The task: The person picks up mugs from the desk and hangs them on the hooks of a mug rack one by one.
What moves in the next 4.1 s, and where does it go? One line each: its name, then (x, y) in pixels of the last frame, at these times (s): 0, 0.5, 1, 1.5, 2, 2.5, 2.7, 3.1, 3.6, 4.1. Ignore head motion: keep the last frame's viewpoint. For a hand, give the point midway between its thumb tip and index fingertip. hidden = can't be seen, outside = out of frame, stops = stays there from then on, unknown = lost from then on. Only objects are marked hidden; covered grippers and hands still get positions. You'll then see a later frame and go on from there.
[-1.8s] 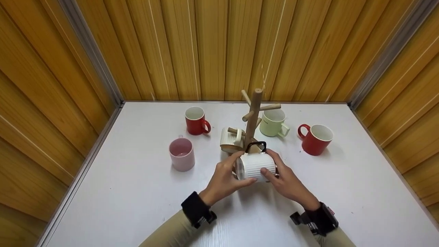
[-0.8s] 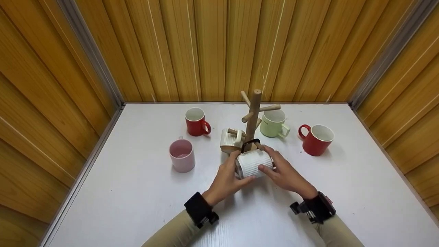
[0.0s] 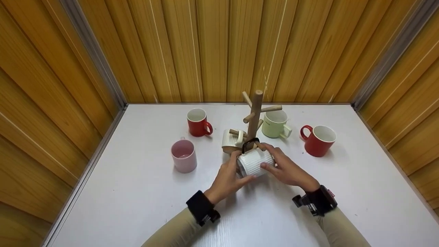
left hand: (253, 166) (253, 166) (252, 166) (251, 167) (251, 167) (251, 167) (251, 167) (250, 167) (247, 150) (255, 142)
right hand: (263, 157) (263, 156) (263, 155) (265, 155) (266, 155) (266, 155) (266, 156) (266, 155) (268, 155) (272, 151)

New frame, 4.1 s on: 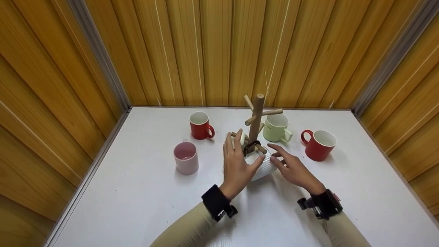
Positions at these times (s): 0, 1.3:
right hand: (272, 154) (259, 130)

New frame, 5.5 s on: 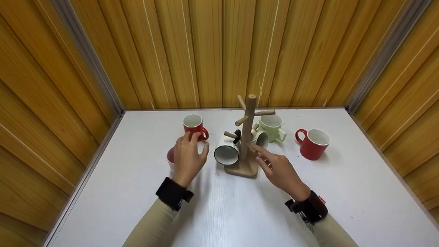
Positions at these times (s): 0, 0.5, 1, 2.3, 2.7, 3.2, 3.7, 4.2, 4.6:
pink mug: (172, 159) (172, 159) (180, 159) (193, 157) (206, 164) (224, 172) (235, 174) (244, 170) (249, 171)
left hand: (208, 142) (193, 147) (187, 154) (197, 154) (210, 162) (231, 172) (240, 175) (243, 171) (248, 174)
right hand: (258, 155) (258, 156) (258, 155) (262, 152) (256, 155) (254, 160) (255, 168) (263, 168) (265, 170)

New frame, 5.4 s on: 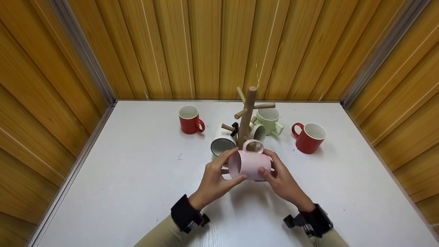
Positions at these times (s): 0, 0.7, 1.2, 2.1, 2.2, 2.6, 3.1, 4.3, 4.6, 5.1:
pink mug: (250, 165) (244, 163) (243, 161) stops
right hand: (262, 161) (257, 159) (257, 158) (258, 152) stops

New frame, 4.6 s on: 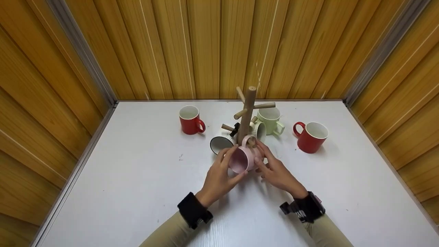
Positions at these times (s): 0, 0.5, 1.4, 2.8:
left hand: (246, 161) (246, 161) (245, 139) (249, 137)
right hand: (259, 152) (259, 152) (267, 147) (256, 123)

